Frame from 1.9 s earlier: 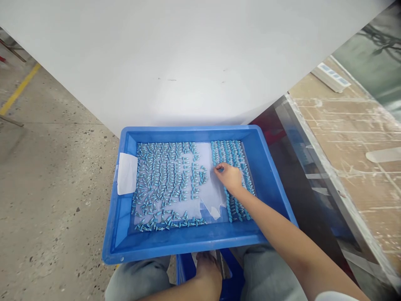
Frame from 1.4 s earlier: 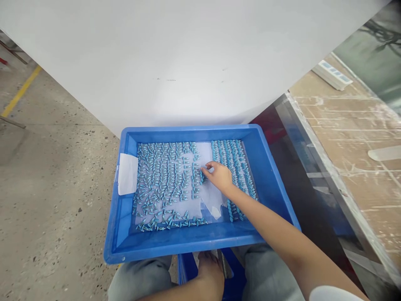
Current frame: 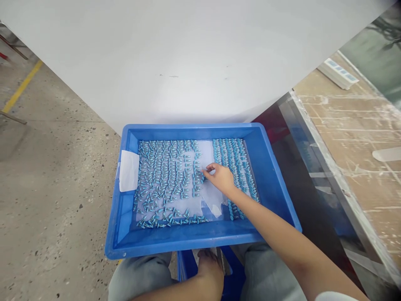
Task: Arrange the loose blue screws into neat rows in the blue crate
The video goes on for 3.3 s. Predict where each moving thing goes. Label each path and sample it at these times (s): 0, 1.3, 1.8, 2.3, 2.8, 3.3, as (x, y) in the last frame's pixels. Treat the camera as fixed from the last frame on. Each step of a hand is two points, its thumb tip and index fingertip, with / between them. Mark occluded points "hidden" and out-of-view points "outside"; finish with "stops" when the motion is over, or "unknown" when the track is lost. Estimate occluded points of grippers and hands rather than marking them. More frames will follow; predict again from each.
small blue screw: (203, 172) (216, 172) stops
right hand: (205, 170)/(208, 169) (222, 170)/(225, 170) (221, 169)/(221, 166) (220, 166)/(221, 166) (218, 174)/(219, 172) (218, 172)/(219, 171)

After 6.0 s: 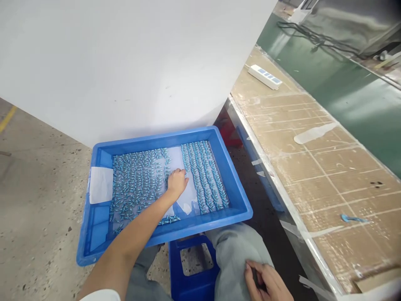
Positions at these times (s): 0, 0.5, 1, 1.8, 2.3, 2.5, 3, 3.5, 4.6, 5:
left hand: (186, 178)/(185, 175) (183, 177)/(184, 174) (185, 179)/(184, 178) (189, 169)/(184, 172) (187, 169)/(184, 170) (187, 173)/(184, 170) (187, 177)/(185, 178) (188, 176)/(186, 178) (182, 181)/(182, 180) (188, 179)/(186, 177)

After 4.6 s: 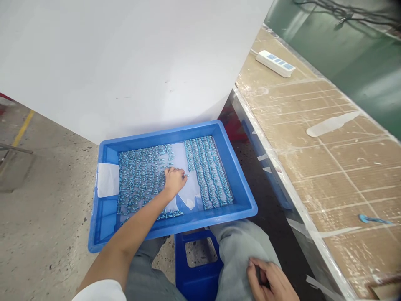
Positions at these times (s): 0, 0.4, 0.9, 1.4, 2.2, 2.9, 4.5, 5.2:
small blue screw: hidden hidden (179, 177) (183, 178) (187, 176) (190, 179) hidden hidden
left hand: (185, 176)/(185, 176) (191, 174)/(189, 173) (177, 177)/(178, 175) (182, 179)/(183, 178) (188, 179)/(185, 169) (190, 181)/(189, 176) outside outside
right hand: (250, 266)/(250, 262) (251, 266)/(250, 262) (253, 266)/(252, 262) (252, 267)/(252, 263) (252, 267)/(252, 264) (251, 267)/(251, 263) (190, 177)/(194, 177) (181, 207)/(184, 203)

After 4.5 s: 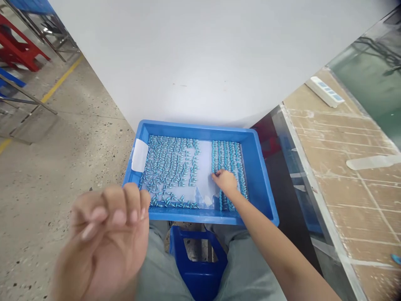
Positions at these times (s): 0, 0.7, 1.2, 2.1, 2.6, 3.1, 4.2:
small blue screw: hidden (199, 203) (200, 206) (206, 186) (213, 183) (212, 182) hidden
small blue screw: hidden hidden hidden (195, 205) (195, 205) (195, 205) (212, 190)
left hand: (112, 212)/(113, 213) (199, 292)/(200, 290) (195, 275)/(200, 266) (207, 269)/(209, 261) (208, 271)/(209, 262) stops
right hand: (213, 175)/(216, 176) (200, 201)/(203, 198) (202, 208)/(203, 207) (208, 187)/(210, 187) (216, 184)/(217, 183) (212, 183)/(216, 185) (213, 190)/(212, 188)

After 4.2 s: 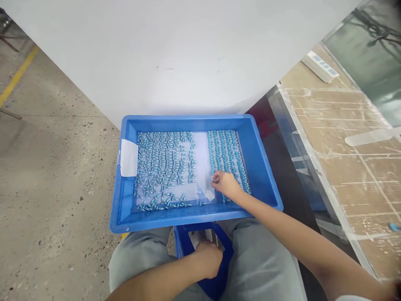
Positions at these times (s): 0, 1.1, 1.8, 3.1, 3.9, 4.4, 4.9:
small blue screw: hidden (200, 201) (212, 179) (213, 185) hidden hidden hidden
small blue screw: hidden hidden hidden hidden (187, 179) (207, 192) (214, 188)
right hand: (214, 184)/(213, 182) (202, 204)/(202, 203) (214, 180)/(215, 179) (214, 186)/(218, 192) (187, 179)/(193, 181) (207, 191)/(211, 197) (215, 187)/(219, 193)

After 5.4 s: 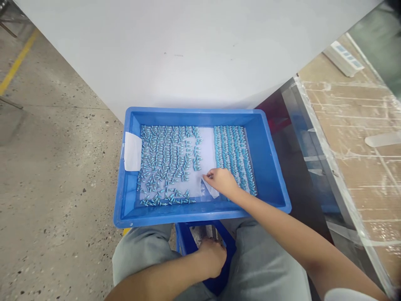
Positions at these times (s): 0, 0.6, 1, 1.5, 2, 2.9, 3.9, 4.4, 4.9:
small blue screw: (203, 176) (204, 183) (221, 189) (219, 186) hidden hidden hidden hidden hidden
small blue screw: hidden hidden hidden hidden (195, 168) (221, 188) hidden hidden hidden
small blue screw: hidden hidden hidden hidden hidden (193, 200) (215, 194) (226, 184) (225, 184)
left hand: (218, 269)/(220, 254) (216, 269)/(220, 254) (216, 269)/(219, 256) (217, 268)/(219, 255) (219, 266)/(222, 255) (187, 193)/(187, 193) (213, 196)/(215, 194) (225, 191)/(226, 190) (220, 188)/(223, 192)
right hand: (205, 176)/(209, 179) (206, 183)/(209, 186) (223, 190)/(226, 195) (221, 185)/(227, 191) (195, 170)/(197, 172) (222, 188)/(225, 192) (285, 230)/(280, 228) (286, 235)/(284, 232) (288, 235)/(285, 231)

